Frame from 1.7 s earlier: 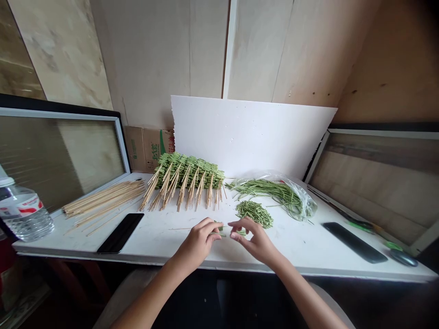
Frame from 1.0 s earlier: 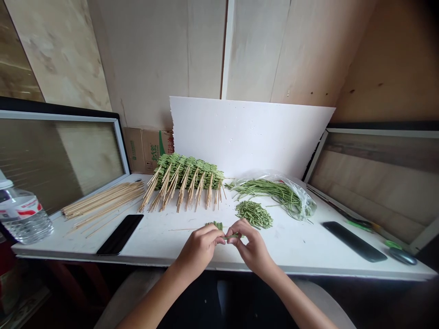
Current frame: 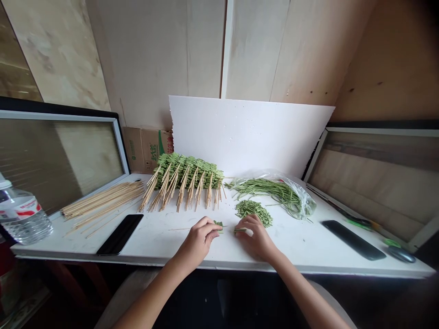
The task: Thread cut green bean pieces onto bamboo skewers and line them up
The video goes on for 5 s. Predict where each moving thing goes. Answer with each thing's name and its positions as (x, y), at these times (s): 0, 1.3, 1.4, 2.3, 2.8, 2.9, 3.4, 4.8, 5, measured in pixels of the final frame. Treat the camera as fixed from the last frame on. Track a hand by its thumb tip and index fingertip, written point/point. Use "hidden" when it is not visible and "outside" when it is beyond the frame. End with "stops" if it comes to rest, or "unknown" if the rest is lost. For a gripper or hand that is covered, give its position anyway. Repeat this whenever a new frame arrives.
left hand: (218, 231)/(224, 229) (220, 240)/(229, 248) (213, 234)/(221, 241) (218, 237)/(225, 225) (222, 235)/(224, 243) (222, 238)/(224, 250) (215, 225)/(217, 232) (185, 227)/(190, 232) (182, 225)/(190, 224)
right hand: (236, 230)/(234, 229) (232, 239)/(233, 243) (241, 228)/(241, 233) (229, 234)/(225, 226) (227, 238)/(227, 240) (228, 237)/(228, 245) (237, 225)/(237, 225) (243, 216)/(238, 219) (249, 212)/(244, 214)

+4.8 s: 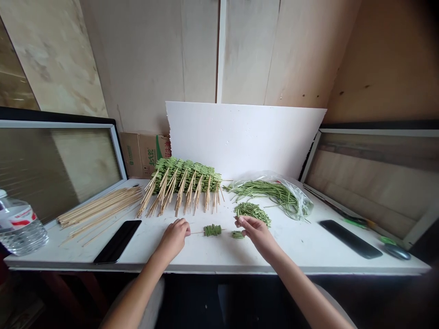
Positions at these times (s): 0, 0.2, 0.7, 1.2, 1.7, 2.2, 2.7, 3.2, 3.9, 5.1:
bamboo skewer loaded with green bean pieces: (208, 231) (210, 222) (225, 216) (225, 218) (227, 220) (229, 222) (221, 212) (220, 213) (226, 217) (219, 211)
left hand: (184, 231)/(189, 236) (181, 230)/(189, 228) (195, 222)/(199, 225) (195, 224)/(200, 226) (197, 227)/(203, 229) (194, 231)/(205, 232) (190, 223)/(198, 224) (191, 223)/(197, 224) (195, 227)/(201, 228) (189, 225)/(196, 223)
right hand: (241, 219)/(236, 222) (247, 215)/(242, 217) (253, 211)/(248, 211) (253, 212)/(249, 213) (253, 215)/(252, 216) (252, 217)/(249, 218) (251, 211)/(245, 209) (243, 225)/(244, 224) (253, 211)/(248, 212) (244, 217)/(241, 215)

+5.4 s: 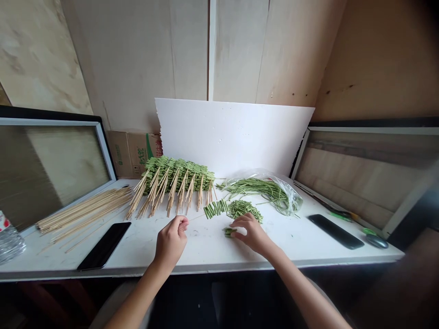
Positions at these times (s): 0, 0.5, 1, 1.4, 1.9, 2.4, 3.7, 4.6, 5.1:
bamboo skewer loaded with green bean pieces: (210, 210) (213, 211) (217, 216) (217, 216) (217, 218) (216, 219) (197, 184) (148, 159) (153, 164)
left hand: (182, 223)/(187, 223) (182, 225)/(188, 225) (184, 227)/(191, 226) (184, 227)/(191, 227) (182, 229)/(192, 228) (178, 232)/(191, 228) (188, 208)/(188, 210) (144, 165)/(139, 162) (149, 170)/(145, 167)
right hand: (232, 233)/(229, 227) (237, 214)/(235, 216) (242, 210)/(238, 212) (241, 210)/(238, 211) (240, 213)/(237, 214) (235, 216)/(233, 220) (234, 230)/(232, 232) stops

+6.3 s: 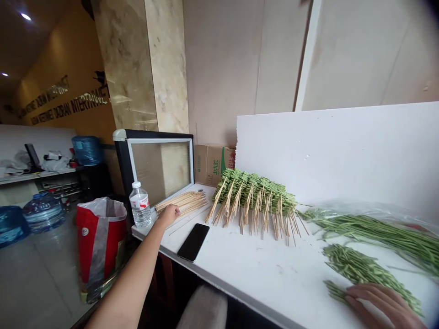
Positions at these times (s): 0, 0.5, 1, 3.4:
left hand: (182, 212)/(180, 210) (182, 213)/(180, 212) (183, 214)/(181, 210) (192, 213)/(189, 213)

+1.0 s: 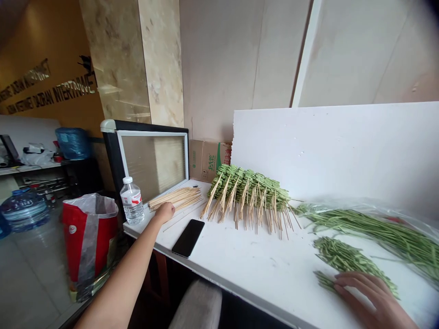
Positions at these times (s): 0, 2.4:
left hand: (178, 209)/(176, 206) (187, 209)/(183, 209)

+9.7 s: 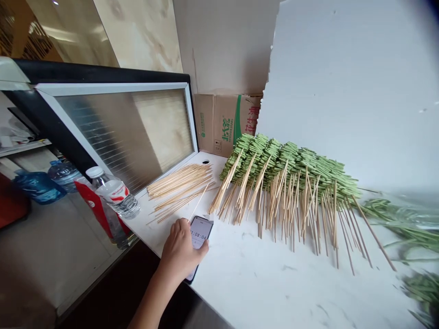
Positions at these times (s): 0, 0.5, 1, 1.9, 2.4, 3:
bare bamboo skewer: (198, 203) (197, 204) (291, 311) outside outside outside
left hand: (204, 240)/(193, 231) (208, 240)/(193, 231) outside outside outside outside

